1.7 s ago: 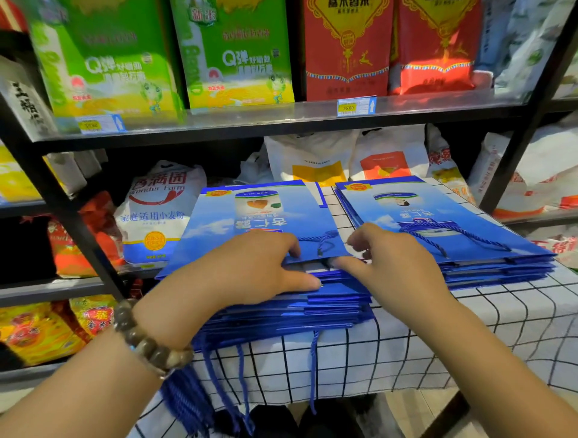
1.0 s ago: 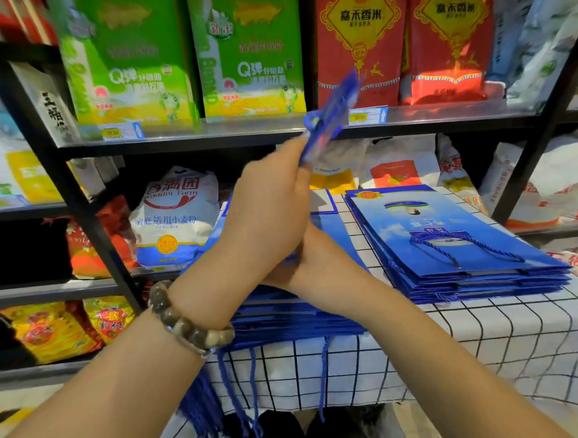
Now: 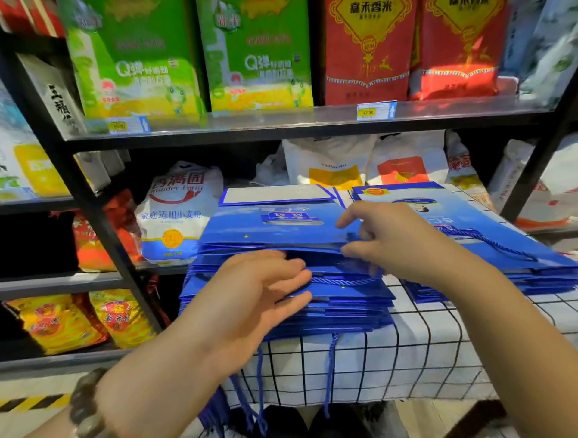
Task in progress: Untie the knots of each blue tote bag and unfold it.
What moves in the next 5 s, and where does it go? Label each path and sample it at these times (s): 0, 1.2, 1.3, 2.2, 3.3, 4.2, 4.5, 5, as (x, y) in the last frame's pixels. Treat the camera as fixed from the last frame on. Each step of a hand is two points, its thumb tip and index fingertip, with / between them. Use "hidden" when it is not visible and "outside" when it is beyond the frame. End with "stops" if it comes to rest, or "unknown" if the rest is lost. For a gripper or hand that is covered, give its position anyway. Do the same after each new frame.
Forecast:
blue paper tote bag with rope handles: (275, 219) (273, 226) (273, 225) (271, 226) (275, 223) (280, 225) stops
left hand: (304, 268)/(300, 257) (279, 156)/(281, 180) (268, 151)/(274, 171) (257, 274)/(258, 261) (251, 236)/(249, 243) (276, 252)/(239, 270) (277, 242)/(263, 226) (256, 226)/(245, 234)
right hand: (335, 242)/(332, 225) (257, 231)/(265, 239) (261, 234)/(258, 225) (248, 253)/(250, 250) (261, 254)/(270, 268) (268, 253)/(284, 259) (266, 260)/(279, 266) (286, 230)/(304, 247)

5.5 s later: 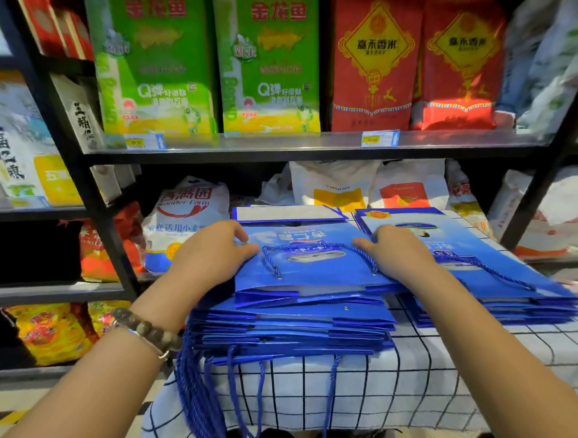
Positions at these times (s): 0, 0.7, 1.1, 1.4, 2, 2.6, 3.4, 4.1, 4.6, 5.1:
blue paper tote bag with rope handles: (303, 244) (458, 239) (458, 246) (440, 247) (434, 246) (441, 243) stops
blue paper tote bag with rope handles: hidden (291, 247) (291, 247) (291, 247) (291, 247) (291, 247) (287, 246) (290, 248) (288, 247) (280, 256)
left hand: (261, 243)/(248, 239) (429, 243)/(410, 239) (453, 256)/(443, 247) (493, 281)/(448, 268) (486, 284)/(443, 269) (418, 267)/(401, 261) (251, 256)/(256, 255) (310, 222)/(317, 216) (306, 226)/(301, 209) (325, 299)/(318, 284)
right hand: (351, 236)/(376, 252) (520, 238)/(535, 246) (517, 228)/(525, 239) (453, 254)/(457, 241) (445, 258)/(453, 244) (377, 244)/(367, 229) (280, 285)/(268, 273) (312, 236)/(289, 266) (331, 246)/(334, 247) (333, 286)/(342, 286)

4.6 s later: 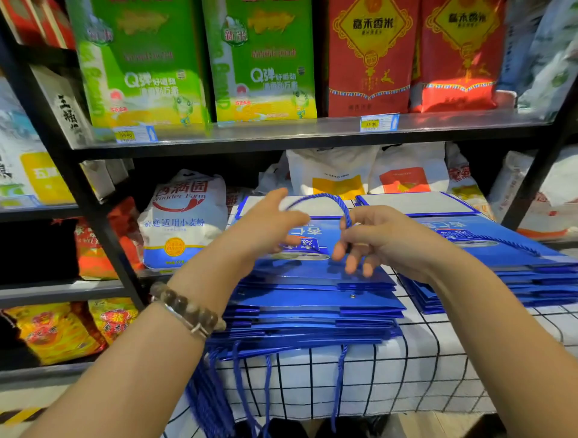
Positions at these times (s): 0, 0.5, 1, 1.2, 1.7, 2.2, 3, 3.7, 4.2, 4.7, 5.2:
blue paper tote bag with rope handles: (289, 238) (281, 247) (280, 250) (279, 249) (278, 247) (281, 243) (276, 241) (280, 236) (315, 163) (289, 199) (291, 223)
left hand: (308, 215)/(302, 198) (330, 289)/(322, 275) (329, 292)/(319, 276) (329, 292)/(318, 278) (325, 266)/(310, 287) (347, 283)/(346, 287) (355, 271)/(347, 254) (354, 269)/(328, 262) (321, 153)/(318, 171) (264, 202)/(271, 205) (300, 267)/(296, 264)
right hand: (334, 235)/(338, 236) (337, 276)/(347, 276) (339, 276)/(356, 284) (335, 283)/(351, 287) (341, 293)/(341, 304) (351, 289)/(346, 301) (344, 293)/(353, 290) (357, 232)/(365, 240) (281, 266)/(299, 197) (315, 260)/(301, 211) (322, 255)/(302, 237)

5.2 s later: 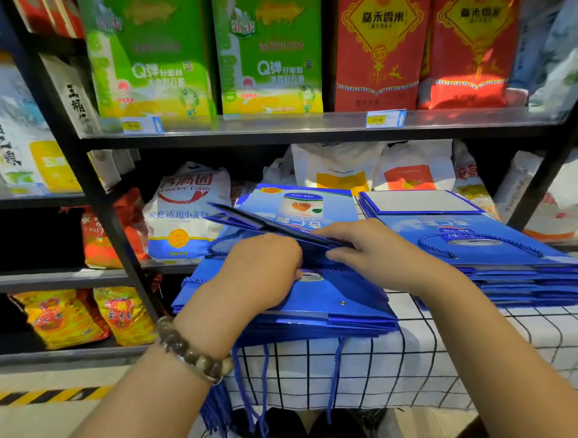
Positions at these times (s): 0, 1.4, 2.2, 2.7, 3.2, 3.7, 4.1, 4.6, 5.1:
blue paper tote bag with rope handles: (294, 217) (301, 227) (299, 228) (300, 232) (300, 233) (299, 229) (303, 225) (305, 228) (307, 227)
left hand: (301, 260)/(297, 257) (250, 217)/(263, 176) (268, 266)/(267, 264) (276, 275)/(271, 266) (274, 270)/(273, 267) (265, 241)/(268, 248) (279, 248)/(260, 257) (275, 247)/(266, 261) (287, 238)/(281, 239)
right hand: (322, 248)/(303, 230) (258, 226)/(247, 205) (269, 244)/(262, 245) (286, 255)/(274, 261) (287, 254)/(278, 262) (284, 258)/(263, 250) (286, 251)/(266, 244) (283, 246)/(294, 253) (291, 260)/(302, 265)

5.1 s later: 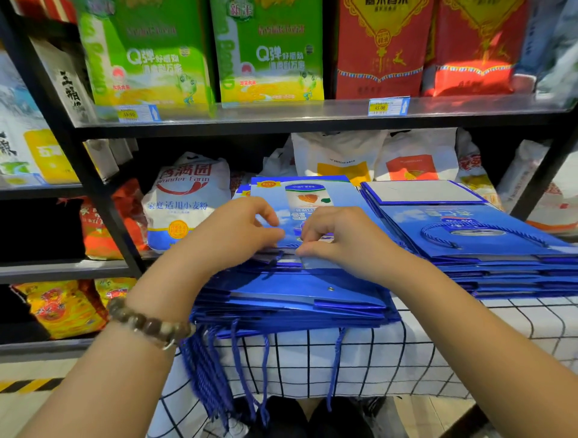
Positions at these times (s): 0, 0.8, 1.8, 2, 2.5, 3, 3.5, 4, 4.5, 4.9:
blue paper tote bag with rope handles: (307, 217) (315, 219) (453, 216) (451, 212) (445, 221) (448, 214) stops
blue paper tote bag with rope handles: (282, 233) (282, 233) (282, 233) (282, 233) (282, 233) (282, 233) (282, 233) (278, 237) (274, 234) (266, 237)
left hand: (288, 228)/(281, 229) (268, 230)/(255, 229) (421, 232)/(413, 230) (472, 229)/(463, 212) (481, 253)/(444, 244) (490, 255)/(458, 222) (326, 243)/(302, 240) (212, 253)/(245, 240) (294, 231)/(308, 204) (313, 186)/(325, 170)
right hand: (291, 250)/(302, 256) (368, 226)/(384, 227) (510, 222)/(523, 222) (514, 199)/(517, 195) (460, 236)/(472, 222) (480, 204)/(487, 188) (332, 239)/(323, 230) (294, 266)/(290, 250) (290, 262)/(288, 262) (314, 274)/(321, 299)

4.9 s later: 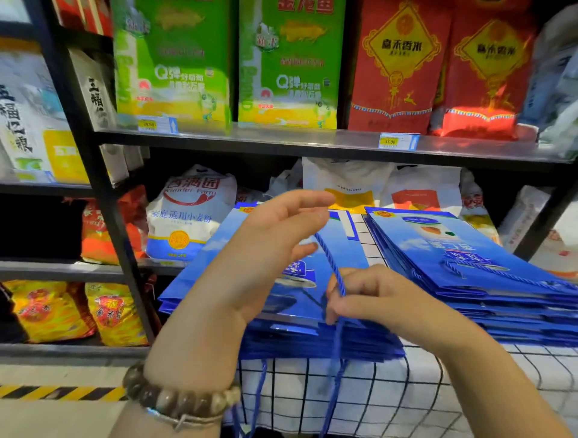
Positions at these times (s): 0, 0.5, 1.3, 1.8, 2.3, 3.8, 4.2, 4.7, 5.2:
blue paper tote bag with rope handles: (275, 257) (277, 258) (278, 259) (280, 260) (280, 259) (282, 253) stops
left hand: (332, 212)/(344, 198) (334, 289)/(304, 313) (345, 303)/(343, 261) (324, 321)/(322, 288) (325, 304)/(323, 296) (325, 303)/(327, 298) (320, 321)/(300, 337) (346, 275)/(328, 282) (318, 249)/(320, 241)
right hand: (324, 300)/(330, 328) (333, 229)/(330, 254) (335, 293)/(333, 297) (346, 293)/(349, 308) (334, 286)/(337, 300) (340, 301)/(345, 304) (346, 295)/(347, 297) (354, 308)/(350, 309) (352, 309)/(347, 308)

